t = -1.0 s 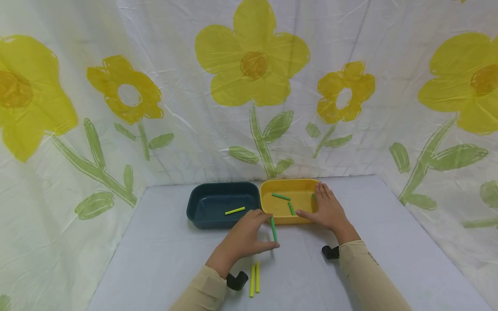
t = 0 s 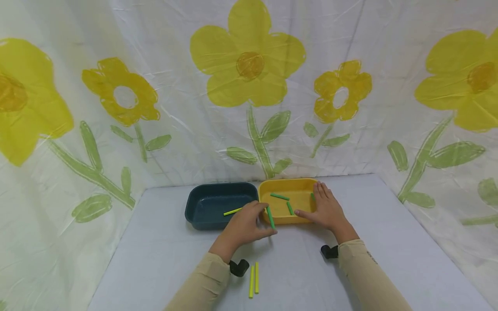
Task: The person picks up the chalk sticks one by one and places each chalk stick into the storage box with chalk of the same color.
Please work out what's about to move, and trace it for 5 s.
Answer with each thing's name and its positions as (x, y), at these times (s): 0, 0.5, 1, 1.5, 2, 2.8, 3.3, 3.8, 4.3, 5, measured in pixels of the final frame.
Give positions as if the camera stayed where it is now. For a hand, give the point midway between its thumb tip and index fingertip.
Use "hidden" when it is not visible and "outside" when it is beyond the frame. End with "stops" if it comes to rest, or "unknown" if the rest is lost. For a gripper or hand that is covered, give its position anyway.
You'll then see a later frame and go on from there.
green chalk stick: (271, 218) (271, 212) (270, 206) stops
left hand: (269, 220) (269, 213) (269, 206) (268, 203) (269, 206) (258, 214) (237, 208) (212, 201) (206, 205) unknown

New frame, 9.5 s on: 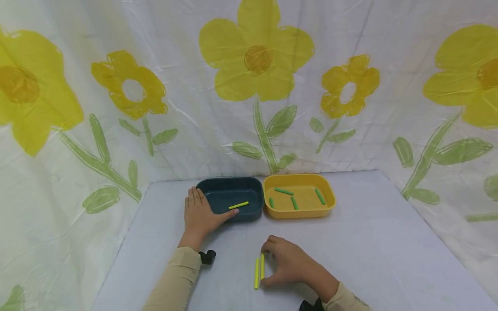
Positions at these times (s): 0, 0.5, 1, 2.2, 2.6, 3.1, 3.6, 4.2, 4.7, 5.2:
yellow chalk stick: (262, 266) (260, 237) (262, 212) (257, 204) (245, 203) stops
right hand: (257, 268) (256, 238) (259, 213) (253, 204) (253, 204) (254, 213) (253, 221) (252, 247) (251, 263) (251, 267)

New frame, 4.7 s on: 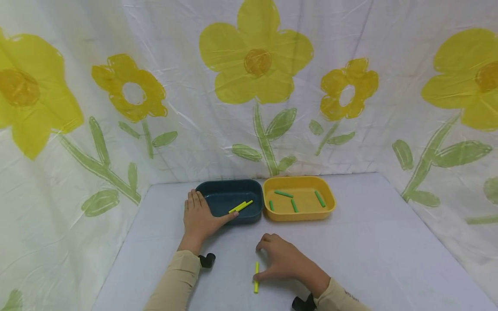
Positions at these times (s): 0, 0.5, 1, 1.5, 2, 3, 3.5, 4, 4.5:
yellow chalk stick: (257, 277) (257, 277) (257, 277) (256, 276) (257, 276) (260, 222) (257, 207) (255, 207) (247, 210)
right hand: (251, 266) (251, 270) (251, 273) (251, 278) (252, 278) (257, 225) (255, 209) stops

